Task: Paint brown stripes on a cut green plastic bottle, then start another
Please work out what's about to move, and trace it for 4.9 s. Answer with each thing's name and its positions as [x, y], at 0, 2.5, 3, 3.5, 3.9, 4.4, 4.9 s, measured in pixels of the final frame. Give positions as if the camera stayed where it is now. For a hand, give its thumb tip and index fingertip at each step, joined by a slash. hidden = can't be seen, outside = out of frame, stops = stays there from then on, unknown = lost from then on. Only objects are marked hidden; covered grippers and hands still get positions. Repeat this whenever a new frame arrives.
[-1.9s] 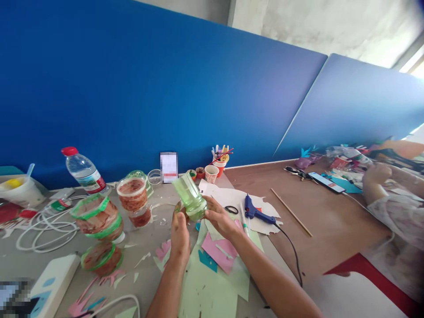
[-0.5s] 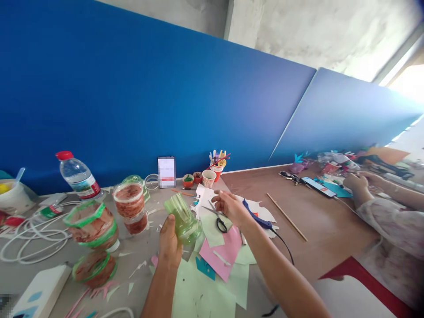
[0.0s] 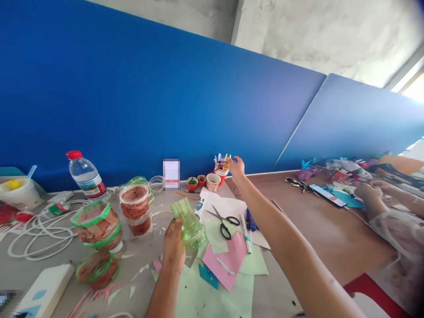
red paintbrush: [227, 162] [214, 163] [223, 170] [234, 178] [245, 186] [230, 207] [231, 211]
right hand: [229, 157]/[228, 157] [208, 166]/[209, 171] unknown

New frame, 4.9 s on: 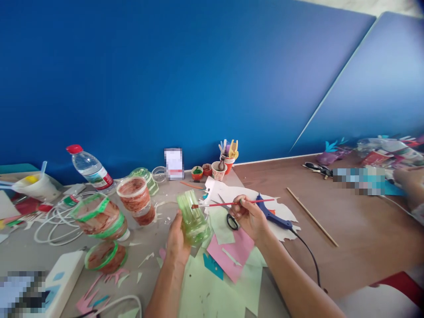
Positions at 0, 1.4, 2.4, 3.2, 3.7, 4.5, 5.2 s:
red paintbrush: [235, 203] [238, 202] [240, 203] [247, 201] [240, 208] [242, 200] [242, 198]
left hand: [182, 209]/[194, 210] [181, 208]/[190, 204] [181, 209]/[188, 202] [183, 209]/[194, 202] [186, 210]/[194, 202] [182, 210]/[193, 204] [188, 216]/[192, 200]
right hand: [240, 200]/[239, 202] [243, 199]/[239, 203] [245, 198]/[241, 203] [249, 197]/[245, 203] [248, 196]/[246, 203] stops

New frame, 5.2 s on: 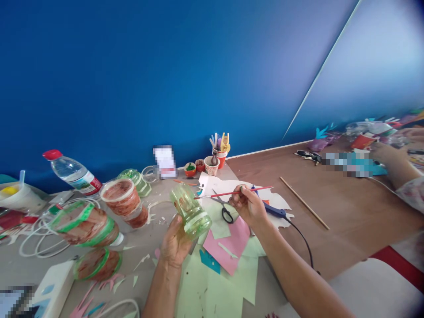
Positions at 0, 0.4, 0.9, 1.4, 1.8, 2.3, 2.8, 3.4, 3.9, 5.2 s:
cut green plastic bottle: [190, 210] [190, 208] [188, 207] [188, 205] [187, 202] [186, 202] [187, 201] [185, 201] stops
left hand: [180, 215]/[185, 199] [181, 215]/[184, 198] [177, 212]/[187, 199] [173, 215]/[186, 201] [174, 211]/[183, 200] [172, 209]/[186, 199] [172, 211]/[183, 199] [171, 210]/[182, 203] [174, 210]/[187, 201] [168, 210]/[183, 201]

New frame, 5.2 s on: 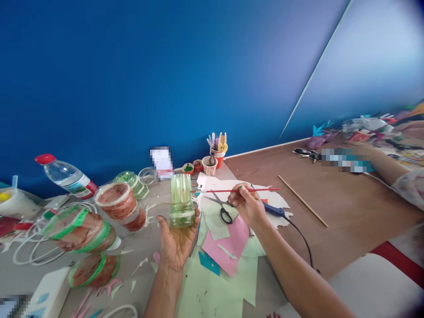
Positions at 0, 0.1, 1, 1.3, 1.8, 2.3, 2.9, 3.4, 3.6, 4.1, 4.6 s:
cut green plastic bottle: [182, 201] [181, 200] [180, 202] [178, 203] [173, 202] [177, 203] [176, 202] stops
red paintbrush: [235, 190] [234, 191] [237, 191] [237, 191] [235, 193] [233, 191] [230, 196] [231, 198] [230, 201] [230, 198] [232, 192]
left hand: [165, 213]/[181, 203] [169, 213]/[180, 203] [171, 213]/[185, 207] [174, 213]/[184, 206] [174, 214]/[182, 207] [173, 213]/[183, 206] [172, 214]/[183, 208] [171, 213]/[181, 205] [170, 213]/[180, 206] [171, 213]/[181, 206] [166, 213]/[177, 208]
right hand: [239, 188]/[235, 193] [239, 188]/[235, 192] [239, 189]/[234, 193] [239, 188]/[234, 192] [238, 190]/[234, 195] [236, 192]/[231, 194] [235, 199]/[230, 196] [233, 201]/[226, 199] [231, 200]/[225, 201] [233, 198]/[227, 197] [237, 192]/[231, 192]

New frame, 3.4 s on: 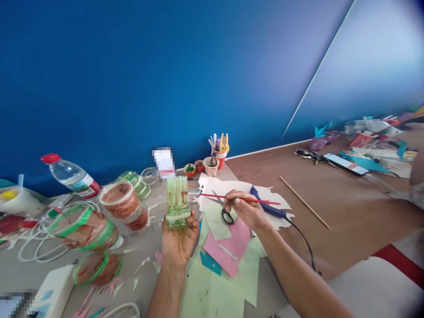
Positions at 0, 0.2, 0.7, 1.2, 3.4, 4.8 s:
red paintbrush: [235, 198] [234, 201] [234, 197] [235, 192] [207, 167] [209, 174]
left hand: [174, 212]/[184, 205] [172, 212]/[183, 205] [174, 212]/[183, 206] [169, 213]/[180, 208] [174, 212]/[172, 209] [177, 210]/[178, 205]
right hand: [235, 201]/[228, 200] [234, 201]/[227, 202] [236, 198]/[230, 197] [239, 192]/[233, 193] [200, 164]/[198, 165] [234, 212]/[230, 202]

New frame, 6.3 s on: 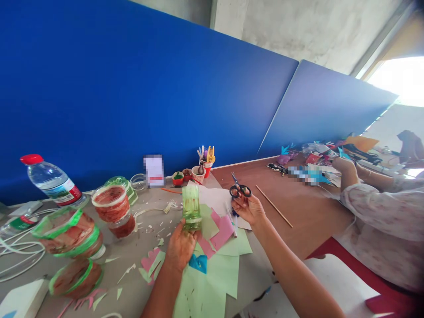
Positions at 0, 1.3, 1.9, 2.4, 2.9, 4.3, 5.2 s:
cut green plastic bottle: [191, 208] [177, 204] [174, 209] stops
black-handled scissors: [238, 186] [216, 196] [210, 205] stops
left hand: [185, 219]/[185, 213] [166, 215]/[174, 208] [149, 215]/[159, 206] [146, 216]/[159, 206] [150, 216]/[157, 206] [155, 219]/[158, 208] [157, 217]/[154, 206]
right hand: [239, 190]/[237, 192] [213, 210]/[207, 199] [208, 219]/[202, 206] [208, 222]/[200, 208] [208, 221]/[200, 210] [207, 219]/[200, 212] [209, 221]/[203, 214]

